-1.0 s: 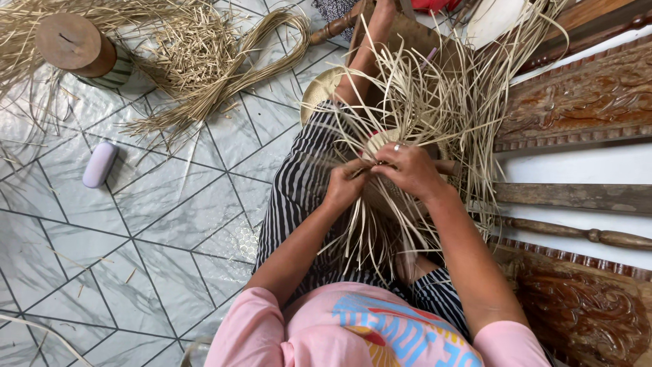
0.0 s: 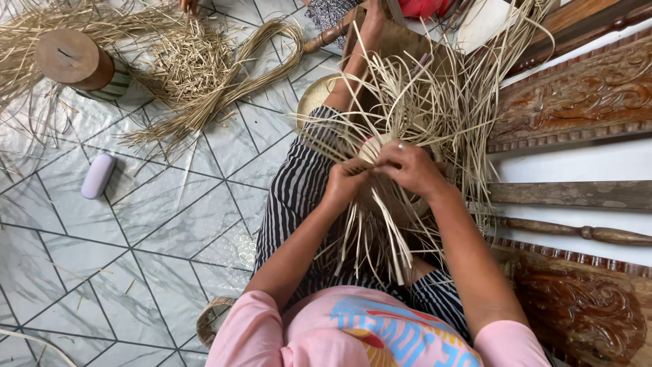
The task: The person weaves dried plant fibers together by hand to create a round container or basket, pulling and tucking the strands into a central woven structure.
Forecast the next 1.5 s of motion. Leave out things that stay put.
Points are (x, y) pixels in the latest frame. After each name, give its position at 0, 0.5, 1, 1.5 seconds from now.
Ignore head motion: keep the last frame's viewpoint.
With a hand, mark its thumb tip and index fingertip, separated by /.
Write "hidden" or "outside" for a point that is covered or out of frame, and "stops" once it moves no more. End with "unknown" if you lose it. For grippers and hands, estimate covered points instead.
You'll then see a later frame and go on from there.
left hand: (377, 170)/(376, 170) (380, 167)/(378, 168) (378, 168)/(374, 164) (368, 166)/(363, 168)
right hand: (377, 170)/(381, 166) (377, 159)/(376, 162) (387, 184)/(387, 181) (358, 217)/(364, 215)

